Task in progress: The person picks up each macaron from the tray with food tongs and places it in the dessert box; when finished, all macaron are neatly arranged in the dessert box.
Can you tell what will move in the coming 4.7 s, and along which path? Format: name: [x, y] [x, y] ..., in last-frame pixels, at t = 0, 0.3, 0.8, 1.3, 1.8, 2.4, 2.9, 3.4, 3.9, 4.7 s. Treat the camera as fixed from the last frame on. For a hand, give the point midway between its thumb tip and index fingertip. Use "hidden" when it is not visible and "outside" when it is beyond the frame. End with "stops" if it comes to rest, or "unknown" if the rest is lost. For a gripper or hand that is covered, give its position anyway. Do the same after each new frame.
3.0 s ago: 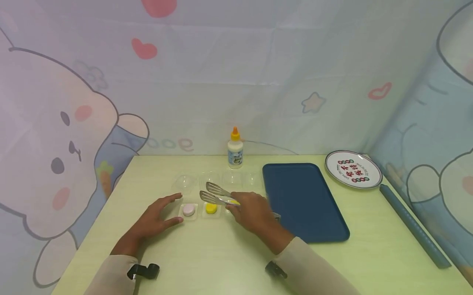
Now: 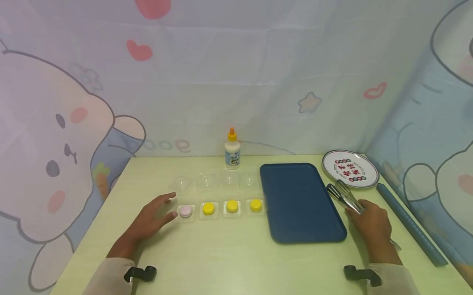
left hand: [178, 200] [180, 193] [201, 181] [220, 175] [233, 171] [237, 173] stops
right hand: [345, 201] [340, 194] [306, 181] [268, 174] [257, 171] [255, 174] [254, 176] [255, 177] [254, 172] [257, 174]

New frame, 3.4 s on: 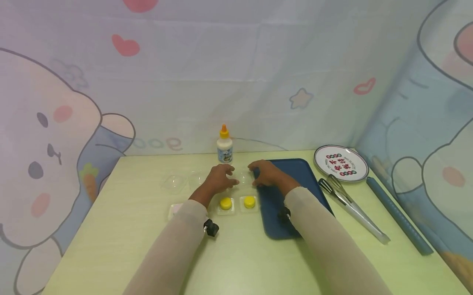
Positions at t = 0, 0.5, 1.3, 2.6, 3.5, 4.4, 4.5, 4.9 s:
clear plastic dome lid: [244, 176] [244, 174] [244, 174] [246, 180] [249, 193] [249, 198] stops
left hand: [235, 174] [233, 169] [233, 171] [237, 178] [241, 192] [242, 196] stops
right hand: [249, 174] [247, 169] [250, 171] [251, 177] [253, 191] [253, 194] stops

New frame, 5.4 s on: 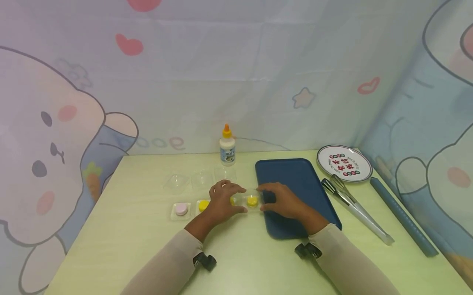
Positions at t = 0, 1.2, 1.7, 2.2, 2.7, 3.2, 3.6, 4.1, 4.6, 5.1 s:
clear plastic dome lid: [224, 175] [224, 175] [224, 175] [224, 175] [226, 174] [226, 175] [231, 171] [230, 175] [228, 179] [227, 185]
left hand: [244, 197] [234, 185] [221, 171] [219, 169] [219, 170] [220, 169] [222, 165] [220, 166] [219, 174] [219, 185]
right hand: [256, 195] [254, 190] [239, 178] [232, 171] [230, 172] [231, 170] [238, 167] [237, 168] [234, 175] [233, 183]

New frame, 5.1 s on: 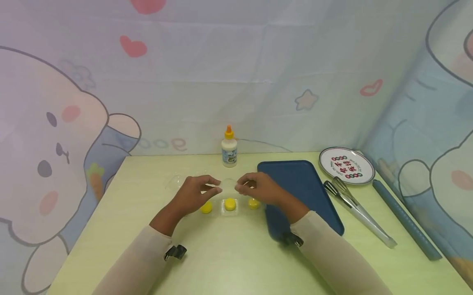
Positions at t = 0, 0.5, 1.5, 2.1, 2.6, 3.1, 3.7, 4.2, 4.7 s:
clear plastic dome lid: [229, 186] [229, 195] [229, 201] stops
left hand: [221, 186] [221, 194] [221, 198] [223, 200] [223, 201] [223, 202] [212, 197] [200, 180] [201, 176]
right hand: [235, 185] [233, 193] [234, 199] [235, 200] [234, 200] [234, 201] [231, 197] [222, 185] [213, 180]

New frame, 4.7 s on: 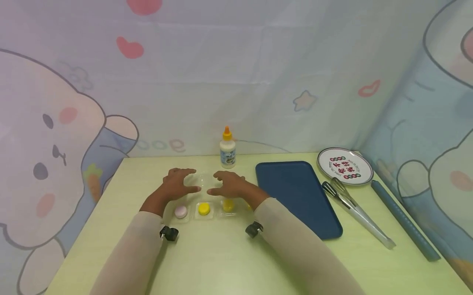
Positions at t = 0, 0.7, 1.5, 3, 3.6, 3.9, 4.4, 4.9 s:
clear plastic dome lid: [202, 182] [203, 181] [207, 183] [202, 198] [204, 205] stops
left hand: [199, 177] [199, 177] [199, 173] [195, 193] [198, 200] [198, 201] [198, 203] [198, 205]
right hand: [211, 181] [210, 178] [217, 173] [208, 195] [208, 201] stops

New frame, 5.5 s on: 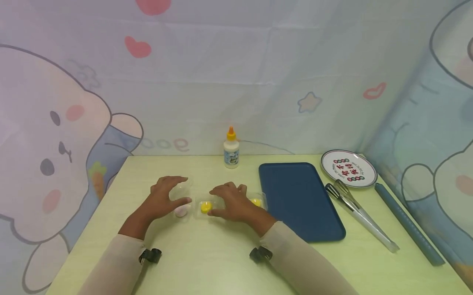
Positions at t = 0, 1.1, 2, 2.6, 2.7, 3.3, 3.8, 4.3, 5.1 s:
clear plastic dome lid: [180, 182] [180, 182] [180, 183] [183, 183] [182, 183] [181, 187] [178, 196] [177, 203] [180, 208]
left hand: [191, 188] [178, 180] [178, 178] [172, 175] [173, 176] [175, 184] [172, 192] [173, 199] [175, 204]
right hand: [209, 200] [191, 183] [189, 181] [194, 178] [195, 178] [192, 185] [186, 194] [183, 201] [186, 206]

